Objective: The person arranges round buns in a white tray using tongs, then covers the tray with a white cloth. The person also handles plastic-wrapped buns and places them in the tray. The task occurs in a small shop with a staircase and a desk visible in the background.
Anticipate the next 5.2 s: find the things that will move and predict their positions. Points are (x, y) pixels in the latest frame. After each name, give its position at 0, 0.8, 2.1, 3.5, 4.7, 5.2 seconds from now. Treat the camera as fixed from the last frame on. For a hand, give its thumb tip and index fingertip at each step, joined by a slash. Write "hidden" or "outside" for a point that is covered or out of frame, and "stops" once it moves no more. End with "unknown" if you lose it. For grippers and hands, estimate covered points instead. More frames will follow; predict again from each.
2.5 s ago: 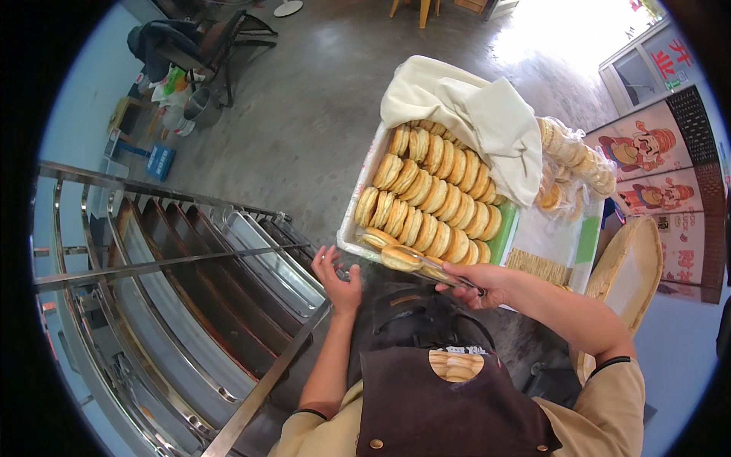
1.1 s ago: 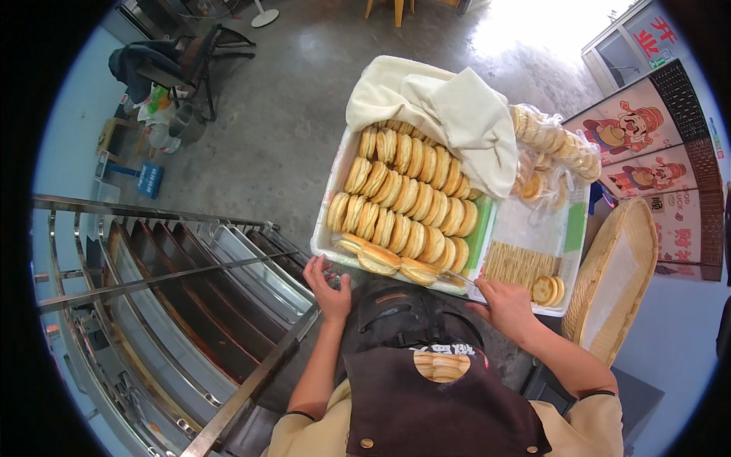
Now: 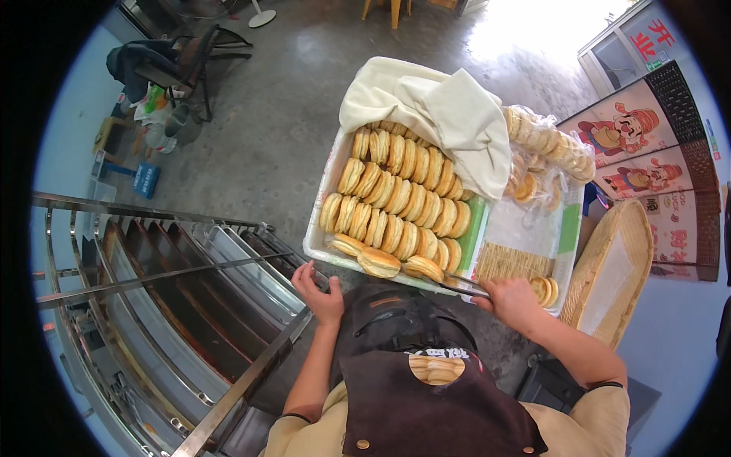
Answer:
metal tongs: (459, 286) (456, 234) (449, 254) (459, 282) (537, 291) (545, 308)
left hand: (333, 277)/(312, 261) (329, 238)/(307, 223) (330, 235)/(311, 221) (347, 247)/(325, 227) (332, 242)/(312, 223) (325, 236)/(305, 219)
right hand: (474, 301)/(485, 286) (481, 248)/(494, 252) (467, 265)/(487, 269) (472, 301)/(484, 286) (533, 314)/(544, 309) (540, 325)/(554, 326)

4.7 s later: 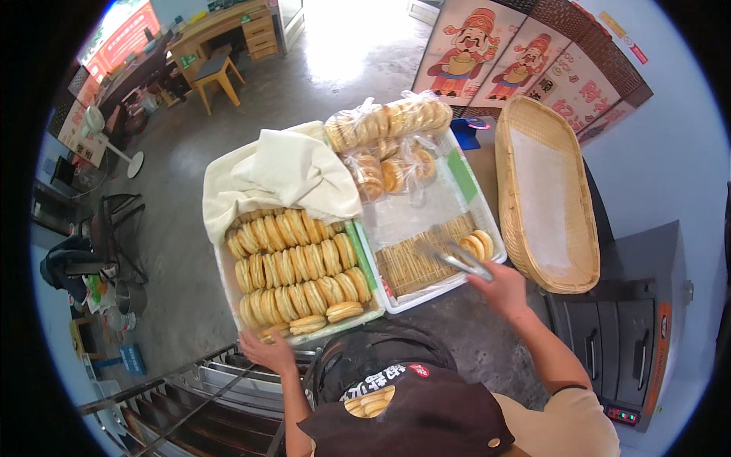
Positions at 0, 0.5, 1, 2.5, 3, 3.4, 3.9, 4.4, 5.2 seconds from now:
metal tongs: (459, 258) (489, 261) (479, 253) (491, 250) (397, 253) (396, 205) (337, 184) (385, 70) (383, 117)
white cloth: (299, 174) (299, 174) (299, 174) (299, 174) (299, 174) (299, 174) (304, 165) (295, 148) (270, 252)
round bun with pale top: (472, 248) (473, 249) (460, 243) (284, 256) stops
round bun with browned top: (484, 243) (484, 243) (484, 243) (474, 241) (355, 254) (334, 261) stops
left hand: (270, 332)/(247, 327) (264, 330)/(242, 327) (271, 329)/(245, 327) (271, 332)/(245, 330) (271, 333)/(242, 331) (240, 292)/(219, 286) (273, 183)/(257, 159) (240, 130)/(241, 133) (156, 258)/(165, 246)
right hand: (469, 281)/(480, 268) (495, 279)/(510, 269) (490, 268)/(495, 267) (498, 263)/(511, 262) (430, 263)/(431, 265) (416, 235)/(418, 236) (349, 210)/(354, 200) (366, 114)/(375, 120) (372, 176)/(374, 169)

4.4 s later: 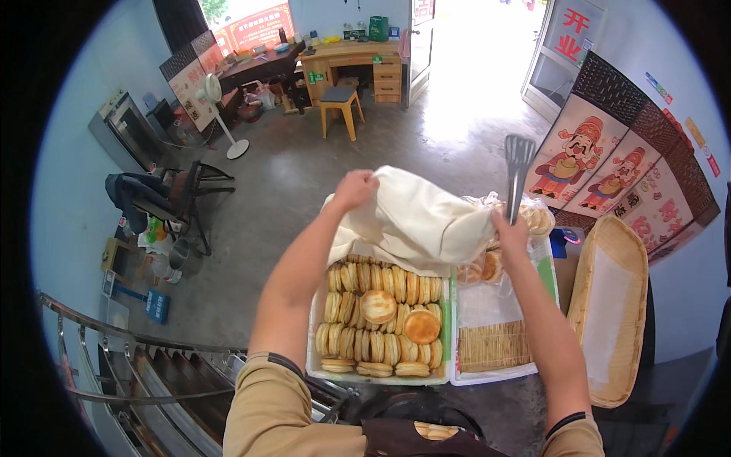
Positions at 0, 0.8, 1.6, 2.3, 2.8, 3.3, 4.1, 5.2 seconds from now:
metal tongs: (516, 177) (509, 222) (635, 229) (535, 302) (531, 284) (522, 240) (679, 197) (441, 269)
white cloth: (425, 219) (391, 303) (459, 187) (452, 167) (336, 221) (441, 268) (581, 230) (510, 320)
large cream cloth: (354, 238) (354, 238) (354, 238) (354, 238) (354, 238) (354, 238) (354, 238) (384, 234)
left hand: (375, 181)/(373, 183) (271, 262)/(284, 256) outside outside (214, 47)/(243, 25) outside/(479, 18) (448, 107)/(462, 116) (335, 255)/(333, 243)
right hand: (491, 211)/(497, 218) (485, 268)/(488, 262) (584, 241)/(579, 238) (530, 322)/(535, 331) (515, 308)/(520, 314) (491, 303)/(498, 280) (658, 237)/(662, 223) (459, 298)/(467, 292)

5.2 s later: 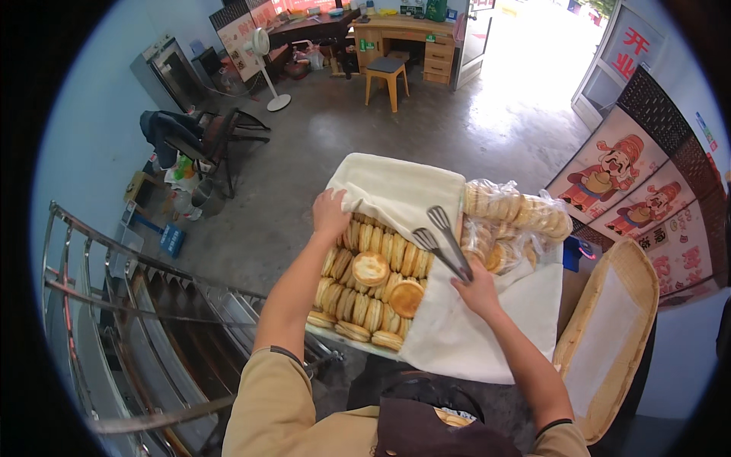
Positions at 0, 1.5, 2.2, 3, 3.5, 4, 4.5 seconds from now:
metal tongs: (445, 246) (425, 237) (439, 248) (432, 251) (442, 243) (507, 323) (504, 321)
large cream cloth: (400, 200) (404, 207) (404, 207) (404, 207) (404, 207) (403, 213) (408, 216)
left hand: (346, 209)/(346, 197) (333, 231)/(332, 209) (334, 228)/(336, 211) (331, 229)/(332, 211) (333, 230)/(332, 211) (351, 177)/(351, 160) (365, 164)/(365, 160)
right hand: (457, 280)/(467, 276) (458, 254)/(456, 247) (457, 267)/(461, 264) (463, 266)/(465, 257) (461, 263)/(466, 256) (507, 343)/(522, 338) (459, 188)/(462, 180)

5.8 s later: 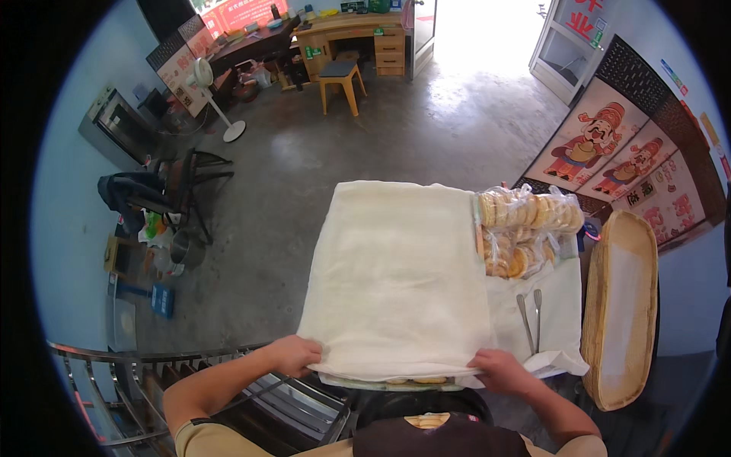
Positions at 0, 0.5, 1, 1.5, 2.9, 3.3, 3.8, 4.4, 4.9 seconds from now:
metal tongs: (531, 320) (531, 320) (530, 310) (576, 306) hidden (613, 329) stops
white cloth: (535, 318) (535, 318) (535, 318) (535, 318) (670, 359) (480, 345) (585, 306) stops
large cream cloth: (396, 280) (405, 291) (401, 231) stops
plastic bag of buns: (557, 211) (557, 211) (557, 211) (557, 211) (557, 211) (557, 211) (551, 215) (575, 298) (547, 293)
plastic bag of buns: (507, 208) (507, 208) (507, 208) (507, 208) (507, 208) (507, 208) (507, 208) (519, 215) (519, 289)
left hand: (309, 366)/(317, 360) (307, 381)/(307, 371) (374, 394)/(381, 377) (425, 366)/(420, 354) (573, 175)/(639, 162) (362, 377)/(355, 367) (451, 250)/(451, 230) (508, 205)/(509, 199) (513, 279)/(514, 273)
right hand: (479, 373)/(473, 366) (469, 385)/(464, 379) (526, 328)/(538, 315) (572, 333)/(578, 324) (677, 272)/(689, 270) (503, 351)/(494, 345) (557, 204)/(555, 198) (570, 278)/(569, 275) (550, 297)/(545, 293)

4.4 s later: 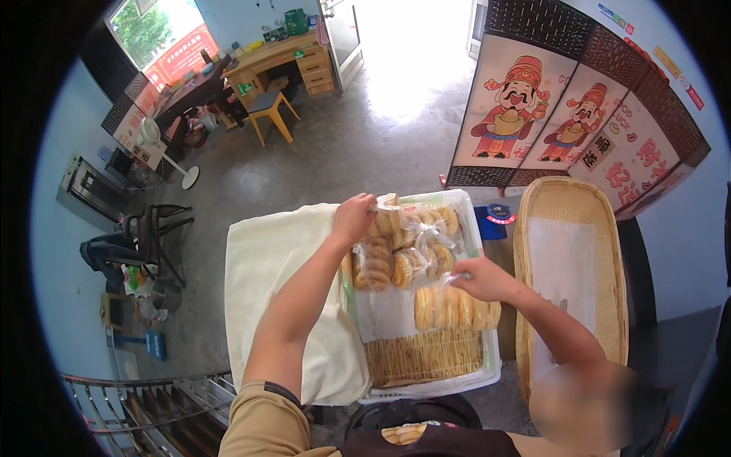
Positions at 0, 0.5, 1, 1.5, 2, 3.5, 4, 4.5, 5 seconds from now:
plastic bag of buns: (457, 307) (441, 299) (443, 300) (451, 301) (451, 301) (447, 301) stops
plastic bag of buns: (386, 221) (388, 302) (387, 302) (401, 314) (400, 343) (390, 305) (383, 301) (378, 307) (378, 307)
left hand: (374, 213)/(375, 206) (382, 292)/(383, 286) (377, 298)/(379, 294) (387, 315)/(390, 309) (397, 356)/(375, 337) (391, 323)/(384, 298) (412, 304)/(391, 277) (420, 268)/(400, 262) (421, 303)/(402, 280)
right hand: (453, 283)/(454, 278) (452, 302)/(447, 298) (463, 293)/(459, 288) (417, 310)/(418, 290) (411, 339)/(416, 328) (427, 307)/(427, 293) (419, 254)/(443, 241) (416, 252)/(419, 254) (437, 283)/(450, 268)

